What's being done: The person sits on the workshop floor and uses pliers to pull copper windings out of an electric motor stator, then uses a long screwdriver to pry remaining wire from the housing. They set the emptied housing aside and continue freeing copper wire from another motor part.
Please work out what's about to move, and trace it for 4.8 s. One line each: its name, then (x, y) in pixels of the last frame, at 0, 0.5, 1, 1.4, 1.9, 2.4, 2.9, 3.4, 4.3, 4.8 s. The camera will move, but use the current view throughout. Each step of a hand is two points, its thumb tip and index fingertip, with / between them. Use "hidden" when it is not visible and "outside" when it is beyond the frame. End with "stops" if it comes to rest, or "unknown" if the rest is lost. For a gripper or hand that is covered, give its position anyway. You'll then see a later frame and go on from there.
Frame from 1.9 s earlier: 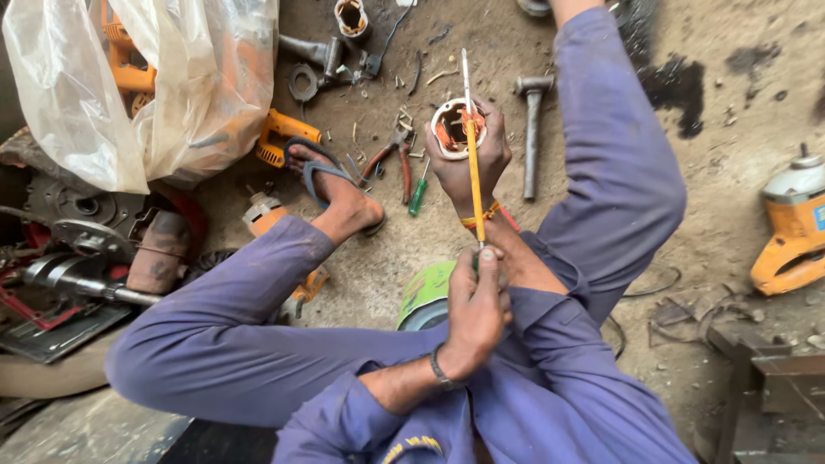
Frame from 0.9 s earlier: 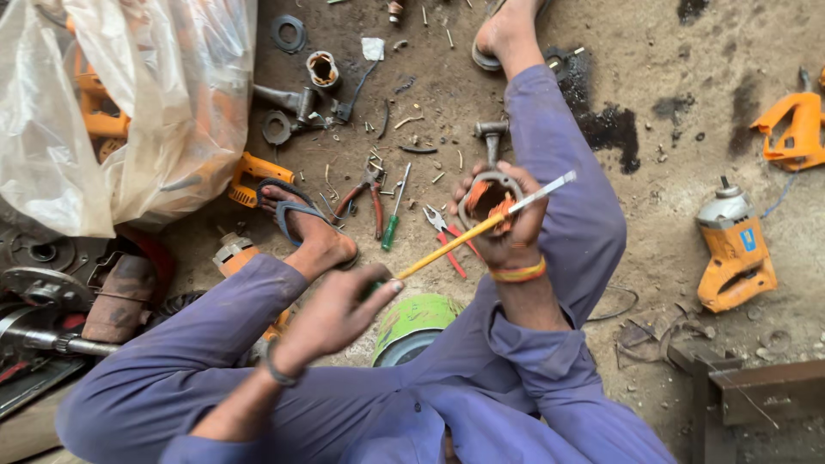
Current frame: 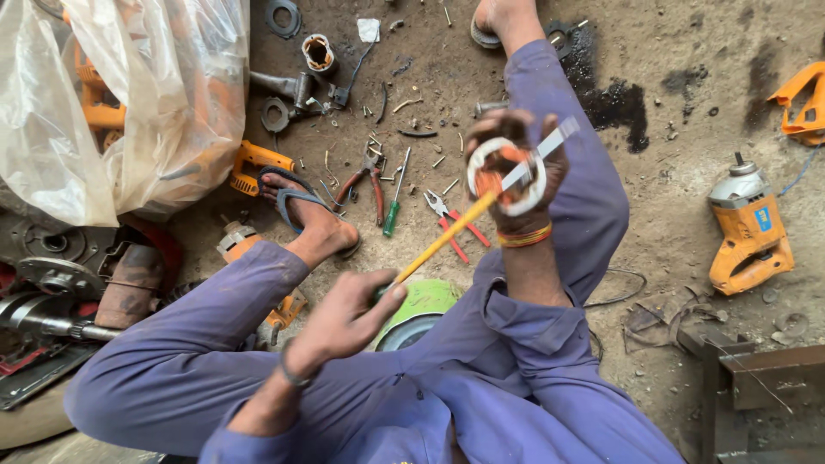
motor stator with copper windings: (505, 177) (458, 180) (430, 175) (437, 166) (446, 149) (451, 167) (437, 155) (457, 184) hidden hidden
long screwdriver with yellow shaft and green handle: (445, 238) (391, 213) (402, 222) (398, 221) (399, 216) (409, 234) (390, 216) (403, 228) (321, 200) (410, 203)
left hand: (403, 291)/(389, 300) (354, 260)/(340, 279) (363, 274)/(356, 319) (356, 275)/(342, 309) (360, 268)/(354, 311) (365, 282)/(348, 317) (354, 274)/(341, 306) (355, 278)/(343, 310) (296, 265)/(309, 305) (365, 257)/(379, 264)
right hand: (562, 116)/(511, 127) (476, 198)/(449, 147) (442, 207)/(446, 140) (443, 179)/(411, 155) (425, 181)/(462, 114) (480, 124)/(415, 147) (477, 144)/(412, 149) (491, 150)/(449, 162) (382, 171)/(368, 163) (440, 155)/(435, 153)

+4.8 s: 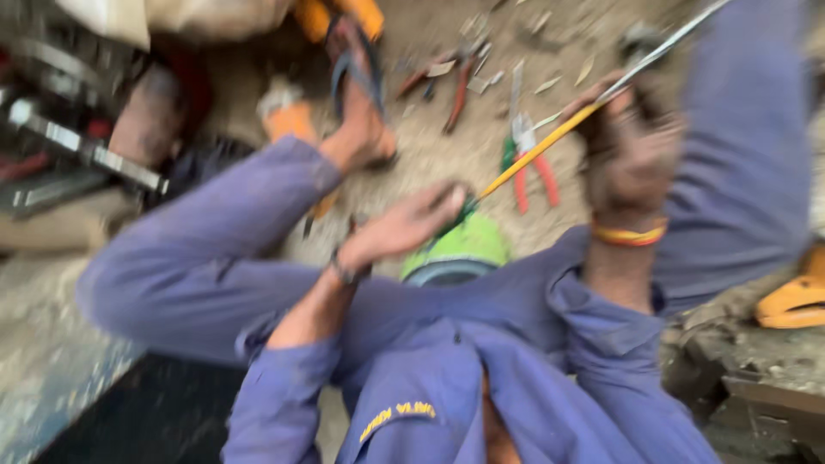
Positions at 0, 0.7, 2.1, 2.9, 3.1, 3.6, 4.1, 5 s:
motor stator with copper windings: hidden hidden (717, 94) (757, 120) (744, 124) (735, 120) (713, 117) (631, 110)
long screwdriver with yellow shaft and green handle: (541, 147) (616, 150) (511, 197) (498, 199) (505, 207) (502, 196) (505, 197) (511, 198)
left hand: (458, 194)/(461, 201) (427, 202)/(407, 209) (468, 224)/(490, 196) (440, 225)/(479, 191) (444, 235)/(484, 198) (453, 224)/(491, 185) (467, 230)/(489, 199) (486, 211)/(499, 238)
right hand: (620, 99)/(610, 93) (744, 108)/(684, 93) (804, 78)/(691, 57) (674, 145)/outside (656, 133)/outside (639, 124)/outside (637, 132)/outside (572, 129)/(701, 65)

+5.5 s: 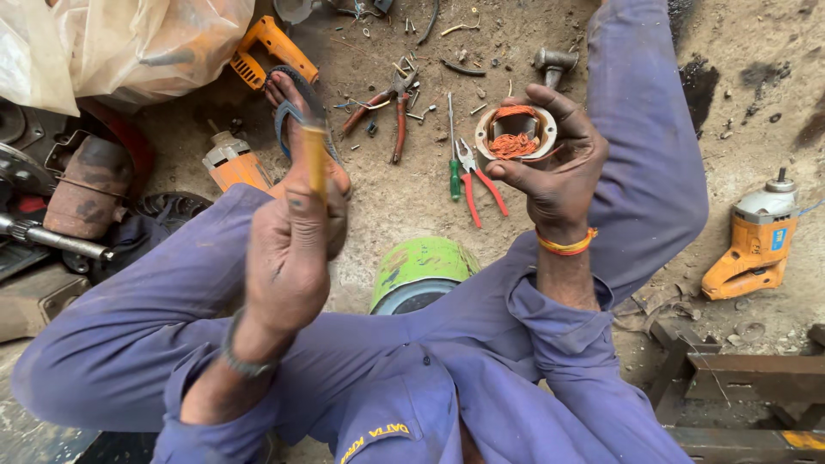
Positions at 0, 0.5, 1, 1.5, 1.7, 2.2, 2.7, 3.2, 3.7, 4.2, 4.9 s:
motor stator with copper windings: (517, 134) (525, 150) (532, 154) (535, 153) (536, 151) (521, 150) (553, 155) (562, 167) (575, 156) (569, 143) (579, 151)
long screwdriver with yellow shaft and green handle: (314, 168) (396, 223) (369, 234) (381, 243) (388, 241) (409, 215) (420, 243) (421, 245) (486, 240) (500, 204) (522, 215)
left hand: (333, 198)/(355, 232) (385, 237)/(360, 253) (360, 246)/(340, 255) (374, 257)/(346, 275) (376, 256)/(349, 270) (401, 230)/(371, 251) (410, 255)/(384, 272) (411, 254)/(385, 273) (473, 249)/(456, 290) (494, 213)/(480, 233) (511, 213)/(505, 247)
right hand: (488, 167)/(533, 89) (503, 193)/(557, 81) (506, 209)/(581, 79) (503, 211)/(599, 88) (570, 177)/(547, 81) (564, 120)/(543, 130) (594, 134)/(571, 126) (586, 159)/(567, 142) (601, 152)/(593, 117) (636, 129)/(586, 112) (616, 146)/(601, 123)

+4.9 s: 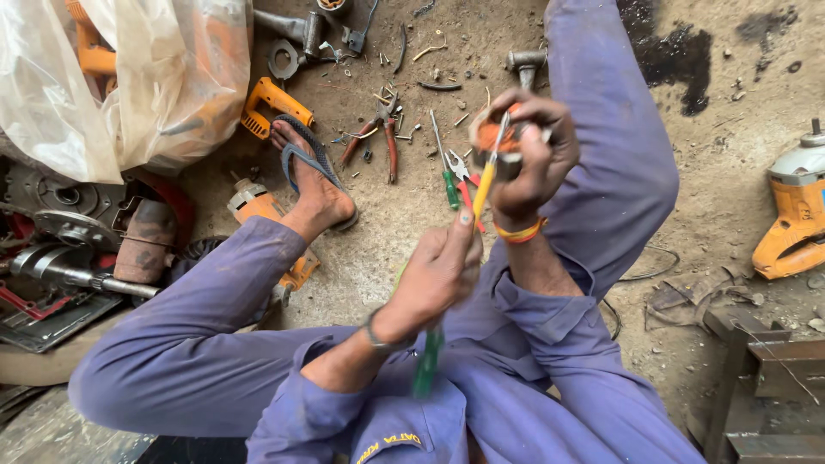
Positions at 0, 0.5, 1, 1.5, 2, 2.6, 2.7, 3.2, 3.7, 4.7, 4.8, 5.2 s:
motor stator with copper windings: (503, 139) (509, 139) (477, 168) (465, 178) (431, 152) (517, 120) (521, 124) (415, 165) (502, 178) (496, 140) (497, 143) (504, 147)
long screwdriver with yellow shaft and green handle: (477, 209) (455, 195) (405, 185) (362, 136) (475, 217) (466, 178) (446, 169) (454, 199) (424, 190) (318, 296) (319, 311) (363, 335)
left hand: (464, 209)/(469, 242) (379, 231)/(378, 239) (243, 151)/(260, 121) outside (577, 371)/(571, 352) (411, 239)/(386, 216) (338, 186)/(342, 189) (582, 264)/(598, 240) (340, 189)/(363, 189) outside/(222, 406) outside/(251, 417) outside
right hand: (534, 127)/(518, 109) (542, 112)/(512, 102) (494, 163)/(484, 138) (467, 156)/(461, 145) (421, 125)/(411, 129) (539, 85)/(516, 75) (544, 95)/(518, 88) (388, 177)/(376, 140) (464, 164)/(460, 129) (538, 96)/(493, 104) (544, 102)/(493, 109) (557, 102)/(503, 113)

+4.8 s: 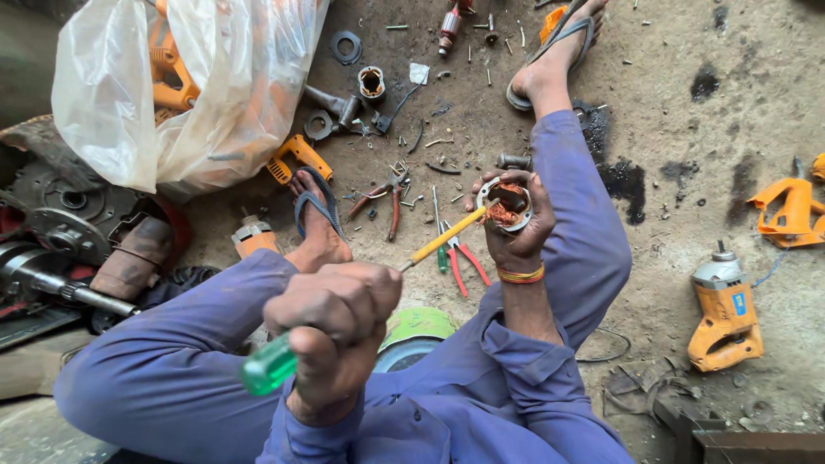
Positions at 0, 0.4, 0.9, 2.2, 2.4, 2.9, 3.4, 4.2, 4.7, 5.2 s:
motor stator with copper windings: (505, 204) (510, 207) (504, 205) (496, 208) (505, 206) (529, 192) (529, 204) (490, 238) (472, 233) (475, 233)
long screwdriver with yellow shaft and green handle: (423, 253) (441, 281) (465, 303) (496, 299) (468, 274) (500, 270) (441, 264) (414, 219) (373, 202) (399, 181)
left hand: (288, 354)/(332, 347) (312, 426)/(350, 399) (441, 454)/(419, 429) (522, 463)/(462, 422) (414, 386)/(401, 386) (469, 408)/(458, 353) (413, 311)/(384, 314) (394, 174)/(386, 128) (274, 102)/(299, 143) (316, 41)/(319, 112)
right hand: (541, 179)/(505, 178) (551, 181)/(513, 181) (544, 176)/(506, 176) (527, 182)/(496, 176) (534, 184)/(510, 170) (574, 171)/(540, 158) (553, 184)/(540, 177) (505, 218)/(489, 207) (473, 234)/(476, 220) (479, 211)/(477, 208)

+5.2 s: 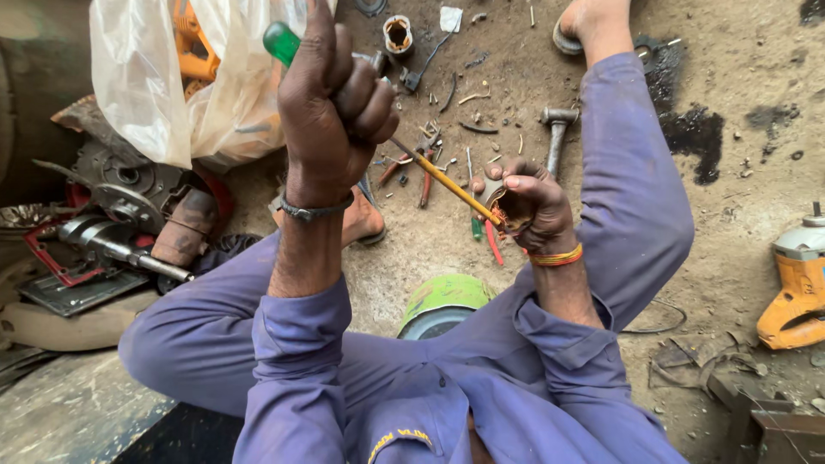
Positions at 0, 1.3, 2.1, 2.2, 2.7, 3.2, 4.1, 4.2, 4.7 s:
motor stator with copper windings: (505, 206) (542, 144) (588, 143) (579, 150) (590, 151) (597, 158) (640, 159) (635, 158) (620, 158)
long screwdriver with yellow shaft and green handle: (415, 156) (391, 201) (431, 194) (439, 189) stops
small green-handled screwdriver: (473, 200) (473, 200) (473, 200) (473, 200) (481, 186) (474, 227) (436, 184) (450, 194) (470, 208)
left hand: (305, 2)/(319, 85) (307, 197)/(328, 207) (431, 215)/(416, 200) (464, 208)/(448, 198) (485, 196)/(476, 193) (453, 253)/(449, 228) (441, 191)/(435, 187) (452, 199)/(444, 192) (502, 213)/(485, 218)
right hand: (511, 181)/(508, 179) (607, 131)/(522, 130) (638, 141)/(581, 112) (608, 150)/(574, 109) (613, 146)/(595, 107) (616, 150)/(602, 123) (675, 145)/(664, 119) (670, 147)/(657, 120) (659, 145)/(637, 127)

